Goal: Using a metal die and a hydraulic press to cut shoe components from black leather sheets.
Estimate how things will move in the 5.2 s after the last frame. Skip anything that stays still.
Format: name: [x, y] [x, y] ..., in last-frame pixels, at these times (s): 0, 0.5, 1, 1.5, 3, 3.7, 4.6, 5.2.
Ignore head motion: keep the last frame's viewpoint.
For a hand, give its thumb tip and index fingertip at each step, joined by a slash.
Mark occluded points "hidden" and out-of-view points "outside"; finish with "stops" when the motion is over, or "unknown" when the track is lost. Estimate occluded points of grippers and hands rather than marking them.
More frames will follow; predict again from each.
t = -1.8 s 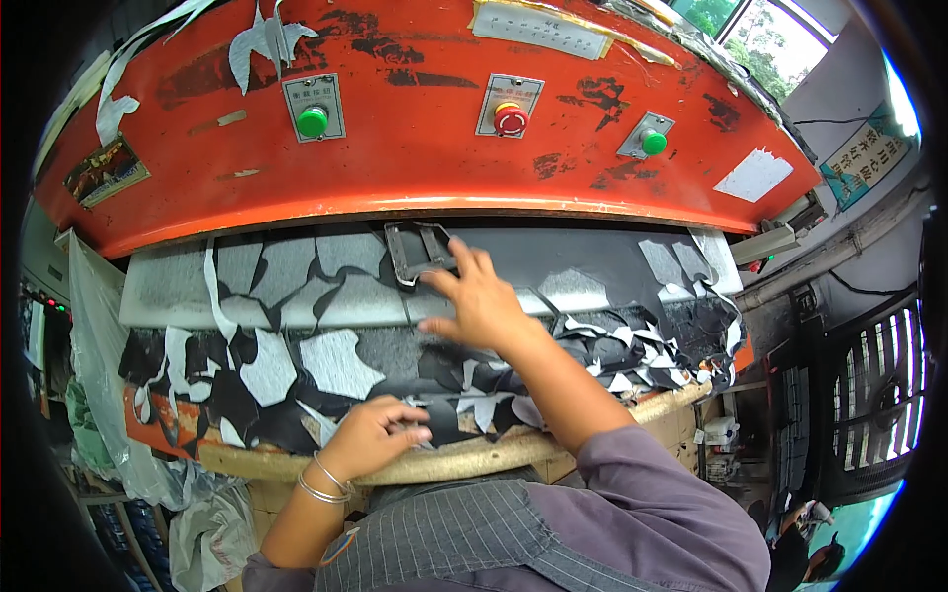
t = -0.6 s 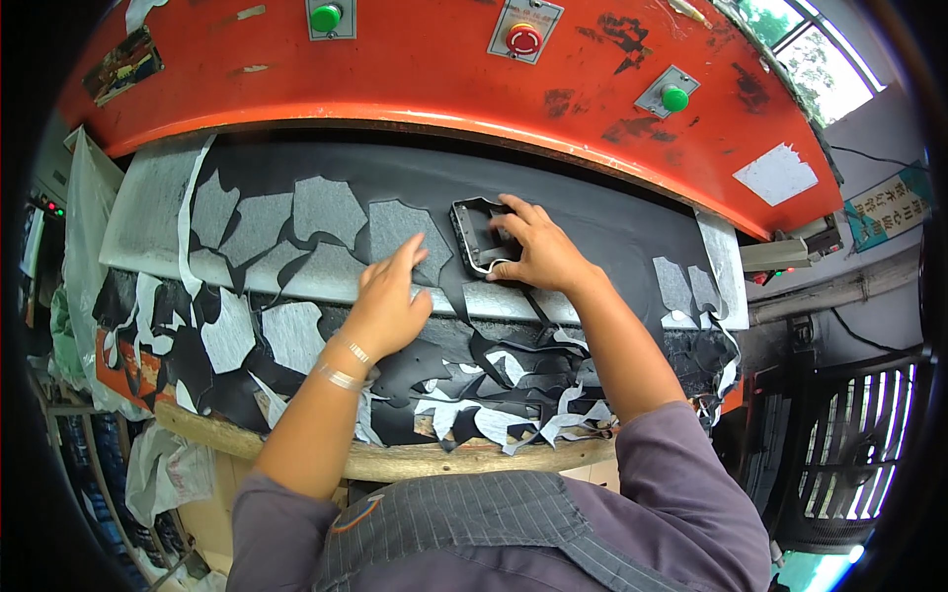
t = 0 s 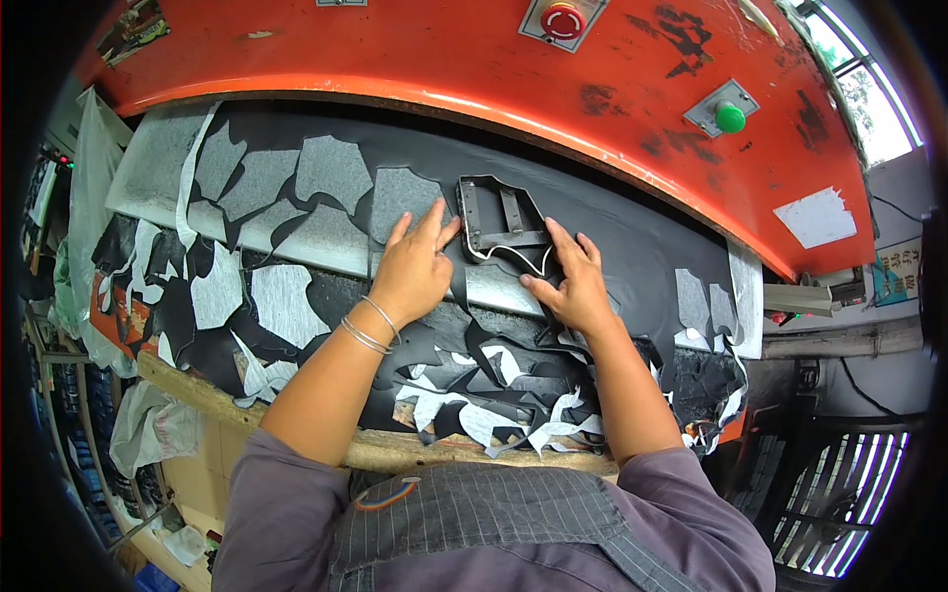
metal cutting die: [504, 222] [498, 233] hidden hidden [578, 223] [579, 220] [586, 233] [591, 242]
left hand: [437, 258]/[439, 201] [388, 212]/[392, 178] [349, 332]/[321, 346] [432, 471]/[429, 450] [500, 285]/[500, 227] [519, 263]/[519, 206] [465, 440]/[450, 432] [493, 454]/[479, 452]
right hand: [524, 283]/[549, 222] [613, 256]/[672, 208] [647, 331]/[674, 297] [452, 467]/[458, 440] [581, 263]/[599, 209] [586, 267]/[616, 220] [511, 474]/[523, 428] [527, 468]/[527, 439]

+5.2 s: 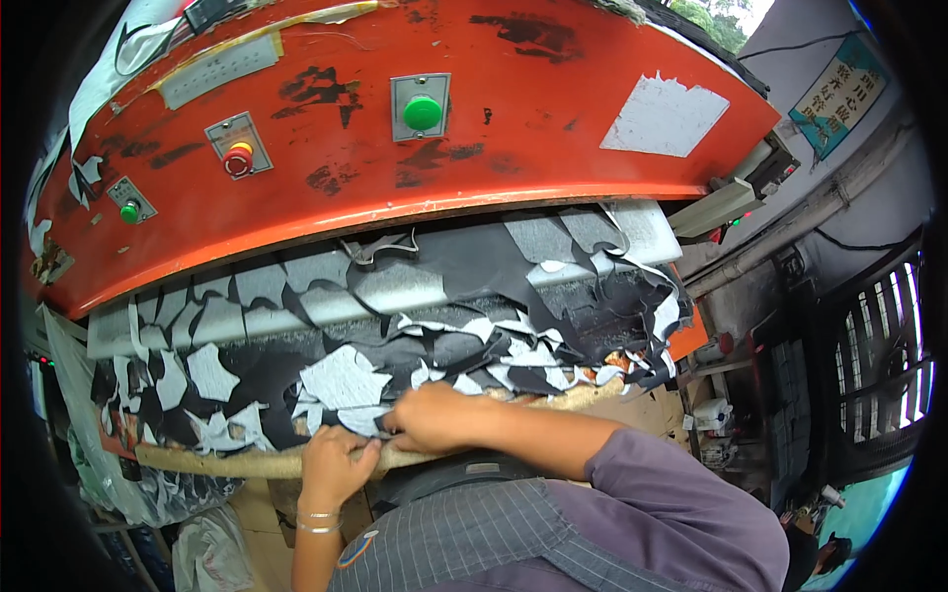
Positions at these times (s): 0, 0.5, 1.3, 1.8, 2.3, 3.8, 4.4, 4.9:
metal cutting die: [381, 246] [368, 223] [438, 224] [451, 212] [452, 209] [458, 221] [440, 195] [492, 271]
white cutting board: [385, 289] [385, 289] [385, 289] [385, 289] [393, 281] [399, 268] stops
left hand: [369, 444]/[360, 445] [340, 281]/[324, 258] [368, 367]/[343, 323] [423, 262]/[406, 220] [428, 266]/[413, 226] [413, 440]/[408, 435] [420, 267]/[394, 235] [451, 261]/[453, 253]
right hand: [404, 452]/[404, 428] [384, 258]/[380, 227] [454, 260]/[448, 231] [480, 256]/[492, 206] [482, 253]/[493, 207] [459, 444]/[453, 424] [447, 241]/[446, 202] [504, 320]/[492, 277]

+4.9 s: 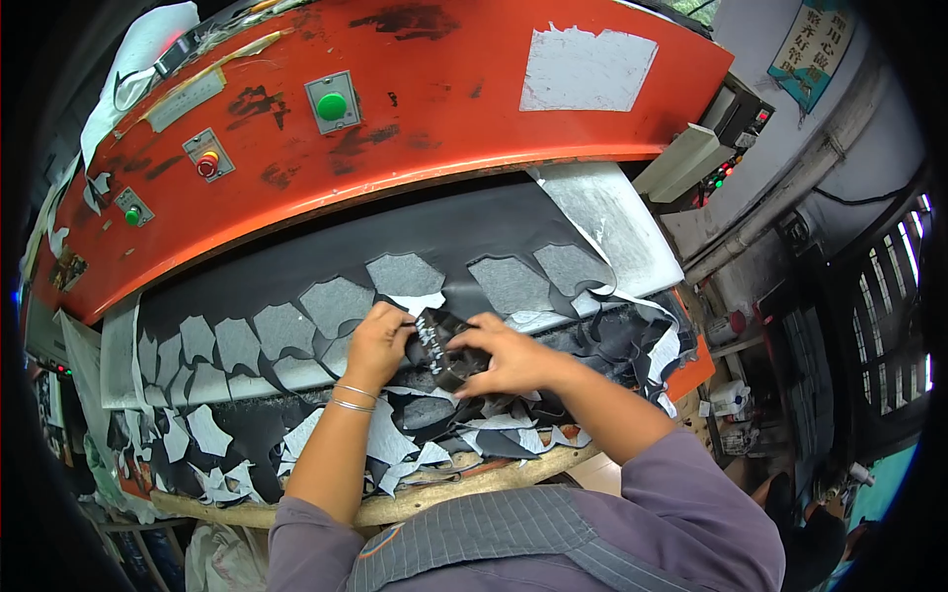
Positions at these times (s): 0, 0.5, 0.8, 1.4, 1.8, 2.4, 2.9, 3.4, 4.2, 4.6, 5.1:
metal cutting die: [444, 348] [450, 240] [457, 236] [457, 236] [466, 261] hidden hidden [441, 243] [524, 253] [522, 226] [529, 222]
white cutting board: [378, 308] [378, 308] [378, 308] [378, 308] [380, 334] [388, 317] stops
pale cut leather piece: [419, 306] [489, 424] stops
left hand: [409, 329]/[410, 321] [464, 353]/[448, 312] [441, 292]/[413, 252] [445, 295]/[414, 258] [377, 295]/[342, 259] [192, 399]/[189, 381] [461, 488]/[453, 486] [435, 404]/[435, 396] [495, 370]/[476, 361] [496, 280]/[480, 255] [493, 260]/[481, 233]
right hand: [460, 399]/[451, 347] [477, 272]/[455, 231] [491, 265]/[488, 213] [493, 262]/[488, 214] [501, 287]/[524, 239] [412, 385]/[438, 360] [521, 485]/[515, 466] [462, 291]/[442, 239] [552, 284]/[541, 261] [545, 242]/[535, 189] [561, 249]/[556, 205]

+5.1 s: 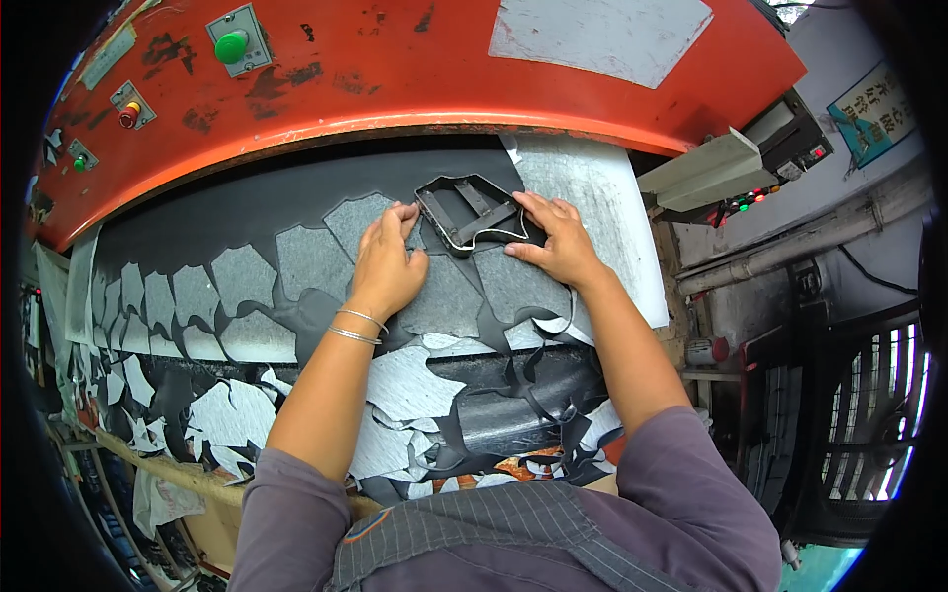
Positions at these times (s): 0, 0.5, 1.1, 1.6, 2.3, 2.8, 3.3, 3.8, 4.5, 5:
metal cutting die: [471, 212] [458, 220] hidden hidden [452, 263] [471, 228] [539, 465] [466, 538] hidden hidden
white cutting board: [348, 274] [343, 279] [310, 255] stops
pale cut leather piece: [253, 411] [253, 411] [253, 411] [265, 424] [282, 441] [230, 435] [230, 435] [253, 452] [144, 410] [132, 387]
left hand: [416, 250]/[407, 214] [387, 255]/[375, 209] [64, 267]/[56, 245] [296, 430]/[296, 407] [257, 432]/[245, 422] [335, 492]/[336, 482] [524, 485]/[520, 465] [238, 451]/[211, 437] [127, 414]/[123, 407] [119, 391]/[113, 389]
right hand: [509, 253]/[518, 195] [501, 262]/[518, 199] [150, 202]/[176, 173] [417, 521]/[418, 500] [455, 447]/[457, 402] [502, 262]/[482, 215] [543, 490]/[522, 454] [477, 525]/[448, 484] [407, 498]/[388, 415] [178, 437]/[189, 434]

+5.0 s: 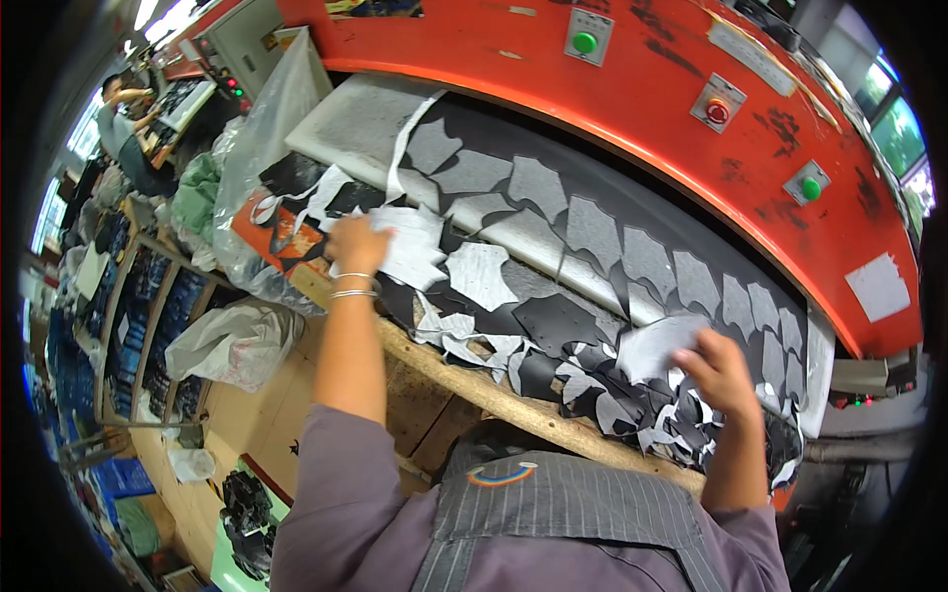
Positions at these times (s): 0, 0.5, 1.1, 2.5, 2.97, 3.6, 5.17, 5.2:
black leather sheet: [622, 200] [622, 200] [622, 200] [622, 200] [622, 200] [610, 208] [615, 237] [615, 237]
pale cut leather piece: [407, 244] [365, 236] [418, 242] [417, 509] hidden hidden hidden hidden
left hand: [390, 235]/[366, 225] [346, 226]/[327, 206] [404, 227]/[385, 198] [423, 519]/[403, 520] outside [480, 146]/[479, 159] [432, 277]/[423, 245] [429, 297]/[421, 264]
right hand: [675, 357]/[686, 360] [571, 329]/[573, 299] [494, 271]/[487, 255] [718, 271]/[718, 257] [708, 258]/[710, 247] [744, 283]/[756, 285] [737, 437]/[761, 416] [729, 456]/[756, 430]

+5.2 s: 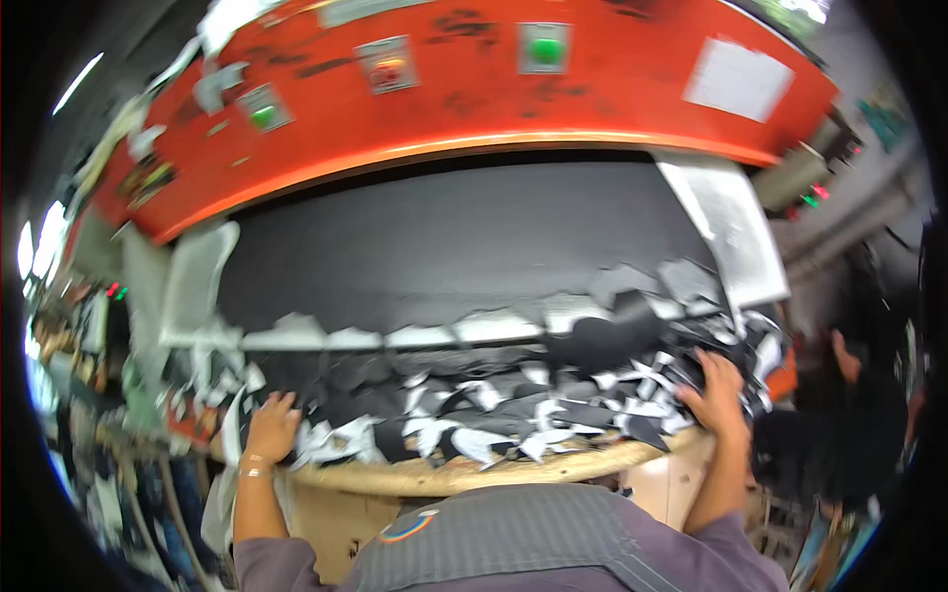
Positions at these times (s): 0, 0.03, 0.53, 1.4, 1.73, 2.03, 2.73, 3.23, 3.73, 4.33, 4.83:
metal cutting die: [684, 370] [694, 376] [710, 385] [345, 416] [346, 415] [244, 312] [229, 294] [222, 300] hidden hidden [221, 304]
white cutting board: [474, 281] [474, 281] [474, 281] [474, 281] [474, 281] [474, 281] [474, 281] [371, 306] [365, 316] stops
left hand: [293, 419]/[276, 395] [298, 436]/[283, 411] [272, 352]/[269, 337] [217, 316]/[219, 305] [224, 322]/[224, 307] [224, 323]/[207, 300] [225, 325]/[218, 303] [218, 326]/[208, 304] [238, 276]/[254, 286] [266, 453]/[267, 455] [243, 437]/[250, 435]
right hand: [678, 388]/[696, 347] [683, 407]/[702, 362] [716, 412]/[728, 369] [363, 421]/[366, 399] [361, 401]/[366, 394] [251, 310]/[262, 313] [246, 332]/[245, 298] [240, 340]/[241, 291] [704, 164]/[763, 204] [238, 357]/[229, 321] [225, 331]/[231, 292]

